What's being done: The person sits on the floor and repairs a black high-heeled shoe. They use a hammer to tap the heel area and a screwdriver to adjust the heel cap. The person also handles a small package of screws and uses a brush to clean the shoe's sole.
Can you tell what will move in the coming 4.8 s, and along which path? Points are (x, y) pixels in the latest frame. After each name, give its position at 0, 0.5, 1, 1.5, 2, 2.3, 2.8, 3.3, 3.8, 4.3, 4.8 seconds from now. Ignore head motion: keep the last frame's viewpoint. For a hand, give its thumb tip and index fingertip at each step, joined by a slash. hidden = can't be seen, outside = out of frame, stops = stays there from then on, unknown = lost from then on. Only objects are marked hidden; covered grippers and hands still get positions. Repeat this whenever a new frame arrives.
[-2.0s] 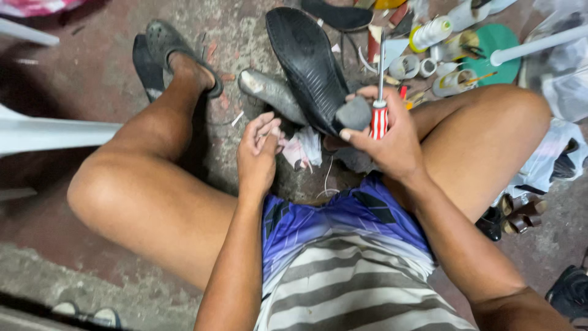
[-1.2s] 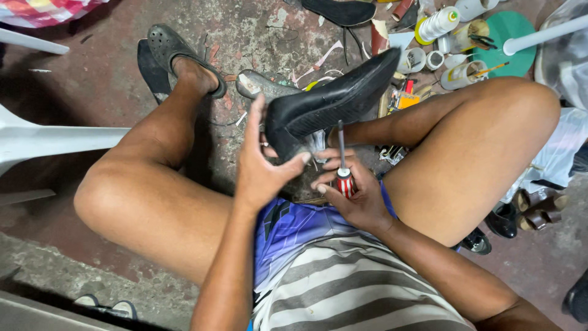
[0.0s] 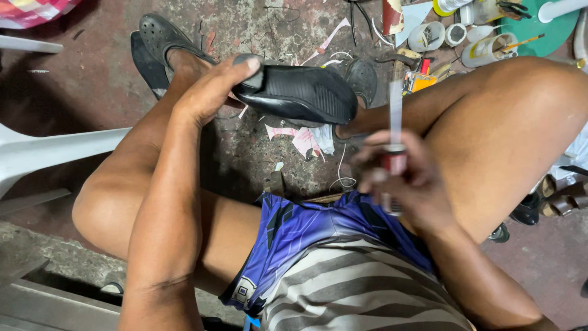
red and white screwdriver: (395, 153) (382, 164) (375, 169) hidden hidden hidden hidden hidden hidden (386, 164) (386, 164)
hammer with metal shaft and wooden grip: hidden hidden hidden (427, 188) (476, 177) outside (299, 106) (364, 82) (340, 100) (287, 110) (277, 115)
left hand: (249, 60)/(258, 68) (240, 76)/(251, 66) (245, 57)/(263, 64) (229, 54)/(244, 49) (213, 55)/(235, 50) (219, 57)/(239, 47) (223, 66)/(225, 44) (227, 64)/(222, 41) (224, 59)/(221, 37) (219, 60)/(220, 39) (212, 61)/(221, 41)
right hand: (380, 170)/(381, 144) (474, 152)/(472, 146) (400, 176)/(410, 170) (418, 189)/(441, 190) (464, 189)/(458, 193) outside/(559, 183) (310, 156)/(315, 126) (332, 156)/(345, 121) (315, 148)/(329, 123) (299, 147)/(311, 130) (290, 153)/(301, 137)

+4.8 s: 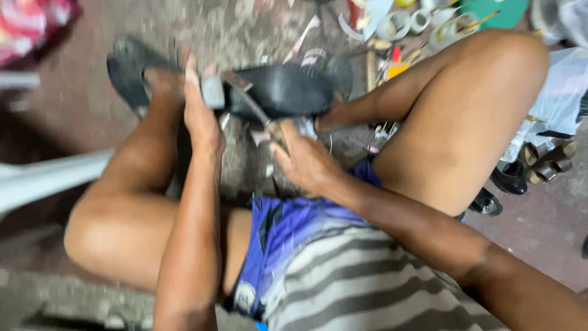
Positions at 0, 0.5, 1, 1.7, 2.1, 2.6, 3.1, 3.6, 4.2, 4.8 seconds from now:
black high-heeled shoe: (269, 92) (275, 84) (266, 80) (273, 86) (272, 81) (270, 86) (264, 81) (319, 110) (351, 153) (317, 143)
hammer with metal shaft and wooden grip: (257, 112) (286, 128) (281, 116) (273, 95) (290, 77) (266, 91) (536, 147) hidden hidden hidden
left hand: (189, 68)/(196, 49) (190, 67)/(215, 59) (186, 69)/(213, 62) (196, 72)/(211, 60) (199, 75)/(213, 64) (199, 74)/(209, 62) (223, 74)/(208, 61) (336, 157)/(284, 99) (409, 295)/(445, 278) (350, 192)/(335, 163)
right hand: (274, 147)/(283, 131) (294, 157)/(298, 138) (287, 155)/(293, 137) (284, 130)/(291, 117) (293, 131)/(299, 122) (282, 124)/(290, 117) (541, 119)/(521, 132) (444, 142)/(449, 139) (378, 192)/(341, 183) (373, 164)/(345, 153)

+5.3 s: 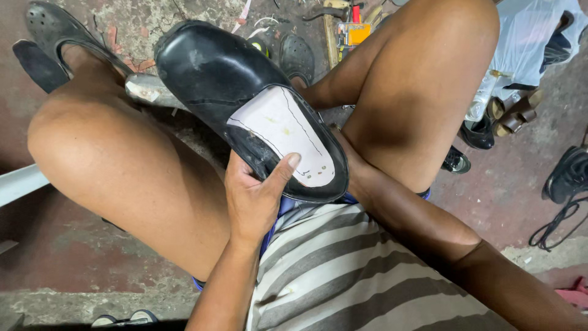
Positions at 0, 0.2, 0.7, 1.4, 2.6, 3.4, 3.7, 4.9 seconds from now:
black high-heeled shoe: (257, 115) (253, 124) (234, 127) (231, 126) (212, 137) (212, 135) (217, 133) (264, 110)
left hand: (299, 158)/(278, 134) (301, 159)/(278, 136) (290, 163)/(276, 141) (267, 170)/(262, 149) (269, 184)/(265, 153) (260, 174)/(259, 148) (265, 178)/(261, 147) (293, 167)/(267, 138)
right hand: (314, 125)/(294, 127) (309, 123)/(289, 126) (304, 129)/(284, 132) (302, 148)/(292, 148) (300, 163)/(295, 149) (289, 173)/(293, 154) (292, 169)/(294, 153) (316, 132)/(303, 127)

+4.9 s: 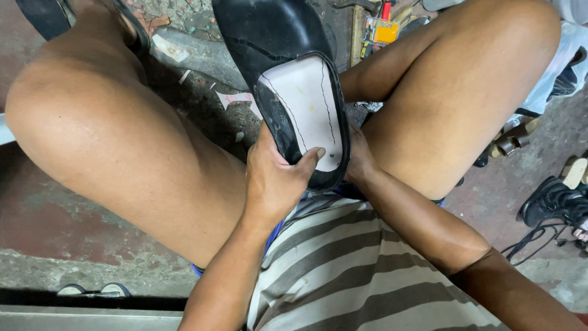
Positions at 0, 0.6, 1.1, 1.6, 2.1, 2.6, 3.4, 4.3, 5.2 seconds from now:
black high-heeled shoe: (289, 87) (291, 87) (304, 84) (263, 86) (250, 102) (256, 95) (248, 90) (251, 100) (227, 126)
left hand: (321, 149)/(298, 115) (318, 163)/(300, 118) (317, 158)/(299, 117) (302, 146)/(291, 123) (272, 151)/(270, 130) (268, 131)/(278, 111) (273, 114)/(264, 109) (273, 112)/(259, 119) (256, 147)/(264, 113)
right hand: (334, 120)/(320, 113) (335, 118)/(315, 112) (332, 123)/(316, 115) (323, 113)/(311, 115) (308, 142)/(308, 135) (300, 160)/(309, 137) (301, 162)/(311, 135) (307, 148)/(309, 132) (319, 167)/(303, 148)

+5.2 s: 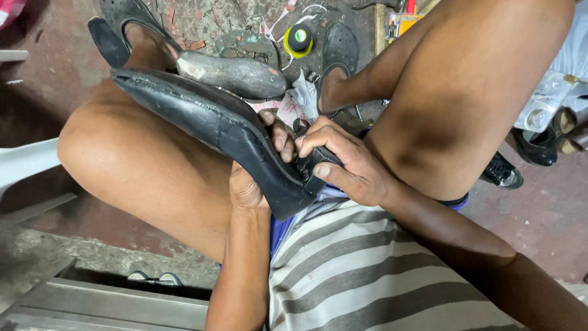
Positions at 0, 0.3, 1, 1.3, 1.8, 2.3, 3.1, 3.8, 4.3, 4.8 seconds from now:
black high-heeled shoe: (230, 136) (221, 154) (217, 158) (215, 154) (233, 129) (223, 145) (265, 115) (267, 110) (271, 115) (264, 111)
left hand: (257, 154)/(267, 120) (233, 164)/(262, 131) (210, 200)/(262, 114) (246, 208)/(260, 114) (287, 180)/(286, 147) (285, 182)/(282, 145) (300, 165)/(295, 132) (308, 159)/(300, 135) (309, 157)/(302, 133) (252, 131)/(257, 104)
right hand: (316, 171)/(304, 152) (313, 180)/(306, 155) (320, 193)/(322, 149) (318, 193)/(322, 148) (337, 154)/(315, 132) (338, 164)/(314, 134) (329, 138)/(311, 134) (343, 134)/(327, 135) (335, 130)/(318, 123) (333, 125)/(310, 127)

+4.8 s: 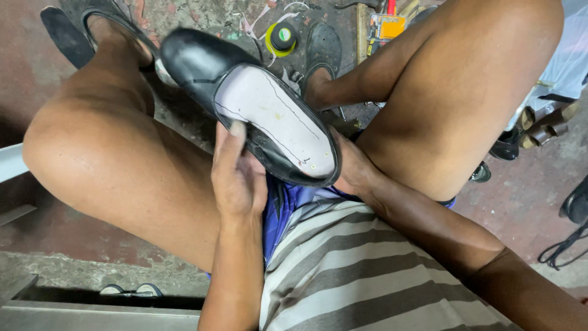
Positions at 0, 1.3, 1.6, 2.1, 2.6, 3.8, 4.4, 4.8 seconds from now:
black high-heeled shoe: (253, 109) (260, 109) (255, 112) (250, 110) (237, 98) (242, 145) (344, 186) (342, 189)
left hand: (245, 129)/(248, 101) (201, 129)/(231, 104) (195, 128)/(226, 106) (211, 122)/(226, 102) (258, 122)/(233, 109) (283, 174)/(257, 145) (331, 208)/(329, 202) (334, 209)/(332, 207)
right hand: (322, 125)/(297, 127) (325, 125)/(312, 121) (322, 129)/(306, 123) (329, 110)/(307, 122) (335, 97)/(308, 136) (355, 117)/(317, 145) (375, 104)/(325, 117) (377, 100)/(326, 114)

